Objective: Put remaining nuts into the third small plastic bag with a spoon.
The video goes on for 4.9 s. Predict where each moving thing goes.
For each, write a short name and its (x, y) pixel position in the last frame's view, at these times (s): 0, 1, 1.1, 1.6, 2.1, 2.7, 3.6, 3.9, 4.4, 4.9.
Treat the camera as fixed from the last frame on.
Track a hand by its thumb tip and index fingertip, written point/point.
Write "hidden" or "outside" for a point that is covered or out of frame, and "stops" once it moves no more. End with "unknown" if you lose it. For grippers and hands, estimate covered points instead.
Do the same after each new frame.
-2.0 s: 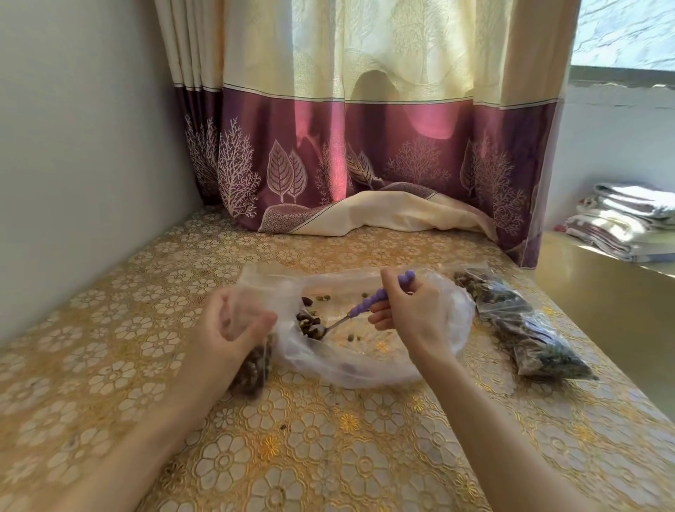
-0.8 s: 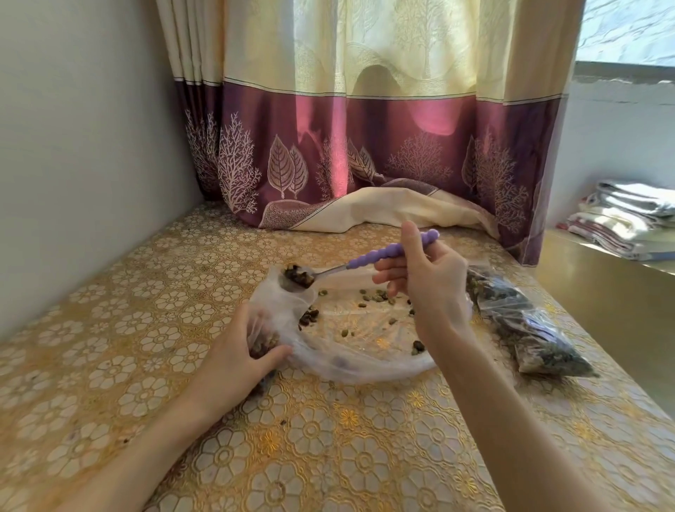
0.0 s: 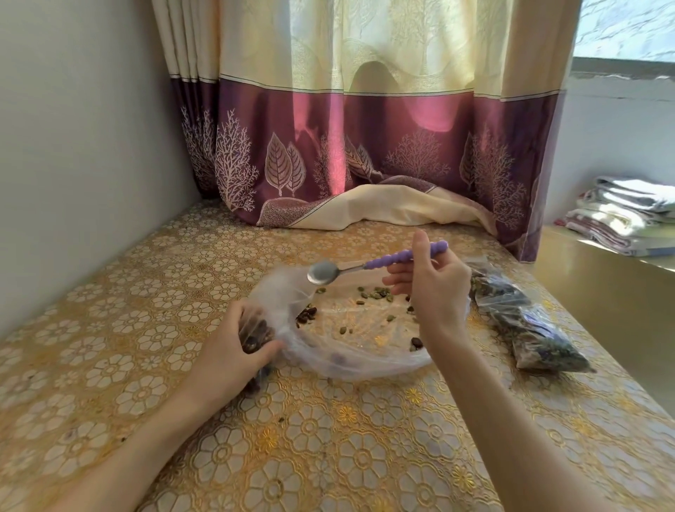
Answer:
metal spoon with purple handle: (377, 263) (343, 302) (343, 302) (369, 289) (342, 259) (388, 258) (351, 297) (339, 301) (369, 286) (337, 263)
left hand: (286, 342)/(265, 321) (274, 331)/(259, 316) (275, 331)/(261, 317) (279, 336)/(260, 316) (283, 337)/(259, 316) (282, 337)/(256, 307) (280, 335)/(256, 308) (280, 335)/(258, 311) (282, 337)/(260, 313) (282, 338)/(269, 314)
right hand: (421, 230)/(398, 257) (370, 270)/(354, 296) (366, 283)/(345, 305) (404, 271)/(385, 287) (381, 228)/(360, 256) (431, 231)/(412, 253) (375, 259)/(362, 290) (358, 277)/(341, 301) (404, 256)/(384, 285) (375, 224)/(360, 256)

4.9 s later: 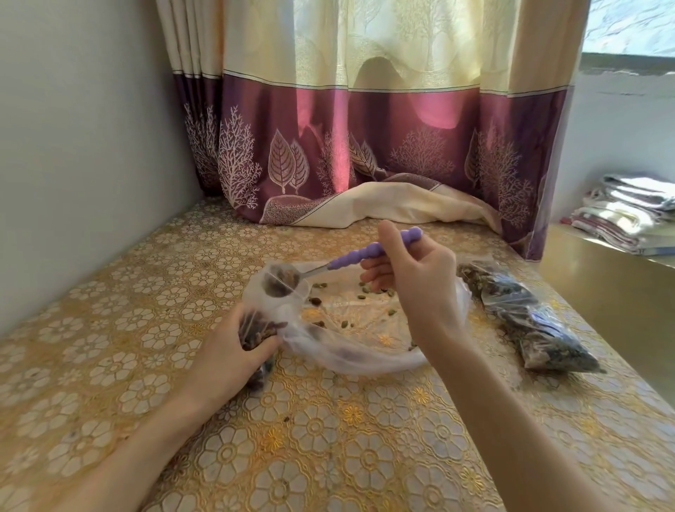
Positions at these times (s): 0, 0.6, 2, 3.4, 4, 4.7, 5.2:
metal spoon with purple handle: (344, 261) (382, 244) (386, 272) (432, 268) (401, 281) (343, 293) (357, 286)
left hand: (287, 337)/(273, 312) (286, 336)/(268, 313) (283, 336)/(267, 311) (288, 334)/(259, 289) (288, 333)/(263, 298) (286, 332)/(263, 294) (286, 332)/(263, 300)
right hand: (383, 221)/(367, 253) (431, 215)/(407, 241) (430, 243)/(409, 268) (445, 234)/(441, 256) (429, 254)/(406, 277) (357, 281)/(340, 294) (382, 280)/(369, 288)

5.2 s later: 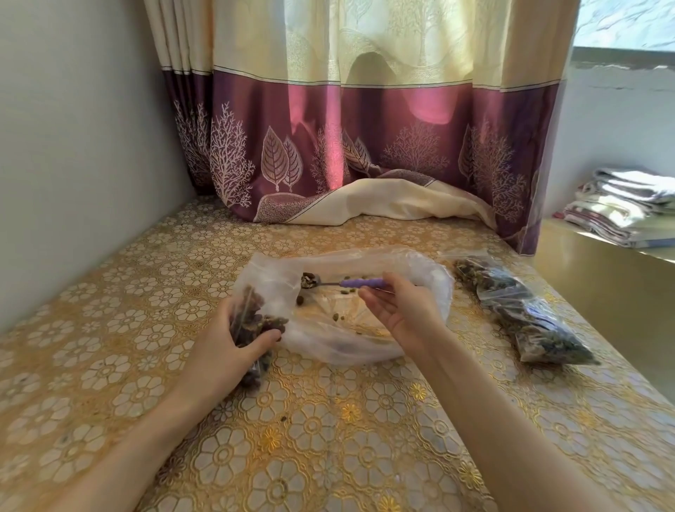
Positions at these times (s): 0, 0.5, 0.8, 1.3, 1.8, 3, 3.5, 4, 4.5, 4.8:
metal spoon with purple handle: (352, 283) (354, 242) (330, 249) (413, 258) (356, 331) (363, 322) (332, 318) (376, 319) (406, 318) (371, 253)
small clear zip bag of nuts: (259, 320) (259, 320) (258, 319) (244, 315) (233, 320) (220, 324) (231, 325) (247, 332) (253, 337) (258, 338)
large translucent plastic bag: (359, 306) (359, 306) (359, 306) (359, 306) (354, 306) (374, 356) (379, 354) (398, 359) stops
left hand: (282, 331)/(258, 299) (283, 329)/(255, 297) (282, 329)/(253, 294) (273, 316)/(243, 281) (265, 315)/(242, 306) (251, 307)/(250, 296) (256, 316)/(252, 301) (276, 332)/(258, 315) (282, 340)/(268, 309) (286, 349)/(267, 306)
right hand: (378, 277)/(365, 285) (404, 218)/(380, 238) (374, 230)/(357, 241) (444, 196)/(427, 224) (354, 357)/(366, 352) (375, 275)/(363, 316) (342, 289)/(327, 320) (397, 290)/(376, 319) (433, 289)/(409, 314) (409, 219)/(375, 255)

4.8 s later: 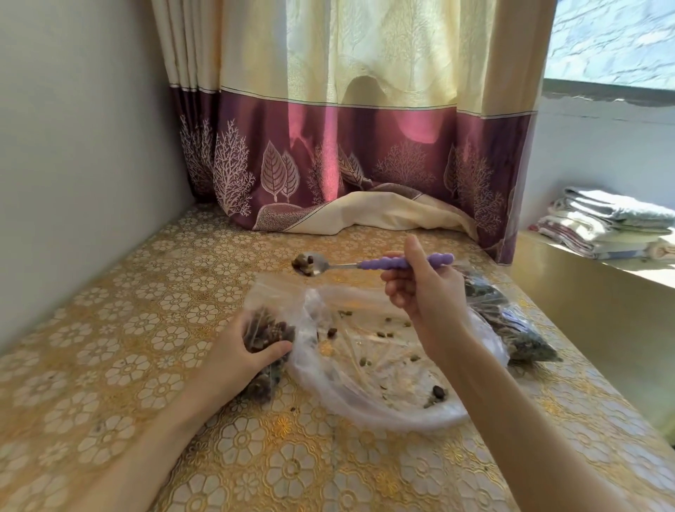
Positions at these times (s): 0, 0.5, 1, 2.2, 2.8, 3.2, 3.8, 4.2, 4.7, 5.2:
metal spoon with purple handle: (371, 264) (388, 273) (387, 314) (404, 303) (356, 266) (383, 320) (378, 334) (388, 293) (325, 262) (416, 294)
small clear zip bag of nuts: (268, 338) (268, 338) (268, 338) (270, 339) (264, 333) (245, 321) (246, 327) (250, 329) (254, 335) (258, 334)
left hand: (294, 347)/(275, 310) (289, 342)/(275, 314) (290, 342)/(276, 319) (292, 347)/(279, 314) (288, 339)/(268, 310) (276, 317)/(263, 299) (260, 301)/(269, 291) (277, 302)/(270, 284) (289, 305)/(261, 283) (281, 310)/(269, 288)
right hand: (403, 236)/(375, 266) (416, 250)/(393, 271) (403, 285)/(386, 315) (437, 277)/(414, 302) (388, 252)/(366, 262) (406, 291)/(389, 314) (404, 306)/(382, 335) (423, 269)/(396, 293) (359, 234)/(335, 255) (443, 263)/(422, 289)

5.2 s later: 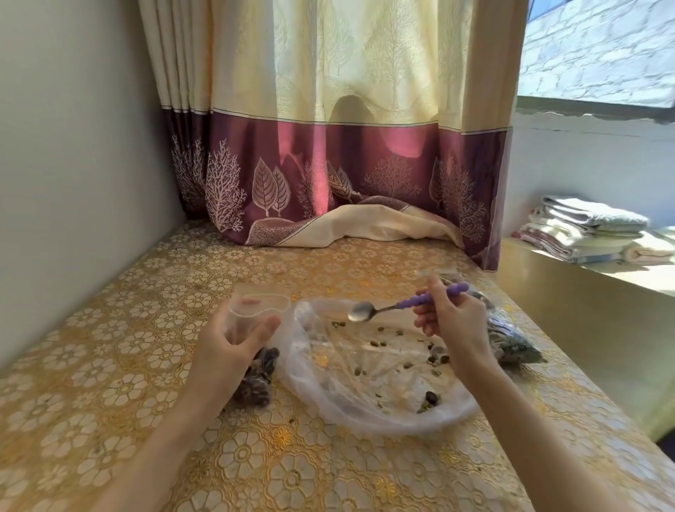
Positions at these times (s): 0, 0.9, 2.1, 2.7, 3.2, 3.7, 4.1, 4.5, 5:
metal spoon with purple handle: (407, 303) (352, 313) (377, 319) (391, 321) (362, 282) (412, 298) (486, 373) (513, 363) (487, 384)
small clear zip bag of nuts: (256, 348) (259, 343) (270, 347) (276, 349) (275, 348) (268, 341) (334, 394) (333, 396) (339, 399)
left hand: (278, 324)/(266, 303) (287, 326)/(268, 320) (294, 349)/(275, 337) (300, 352)/(297, 345) (297, 356)/(283, 350) (298, 335)/(279, 330) (364, 389)/(364, 388) (351, 402)/(351, 395) (352, 408)/(365, 393)
right hand: (431, 273)/(413, 299) (369, 288)/(357, 307) (399, 308)/(378, 318) (414, 307)/(398, 321) (390, 264)/(370, 281) (450, 274)/(428, 295) (512, 350)/(490, 368) (543, 341)/(521, 358) (511, 344)/(505, 377)

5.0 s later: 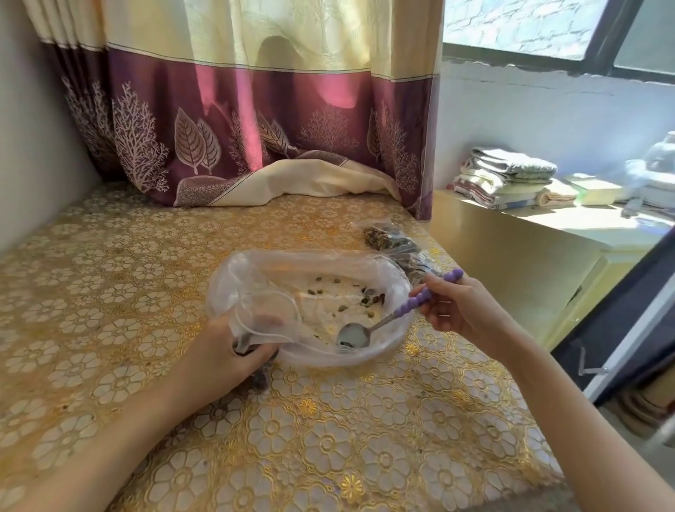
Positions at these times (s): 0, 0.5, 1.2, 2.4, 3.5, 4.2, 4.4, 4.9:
metal spoon with purple handle: (400, 311) (370, 305) (338, 252) (406, 290) (400, 300) (390, 295) (377, 272) (336, 275)
left hand: (277, 346)/(284, 329) (270, 364)/(281, 316) (275, 353)/(258, 330) (289, 361)/(293, 332) (293, 359)/(286, 350) (289, 349)/(256, 347) (290, 348)/(279, 332) (290, 336)/(282, 326)
right hand: (420, 275)/(414, 304) (395, 275)/(384, 300) (375, 227)/(354, 243) (417, 266)/(404, 289) (404, 295)/(402, 294) (403, 286)/(390, 290) (398, 261)/(382, 268) (366, 276)/(351, 268)

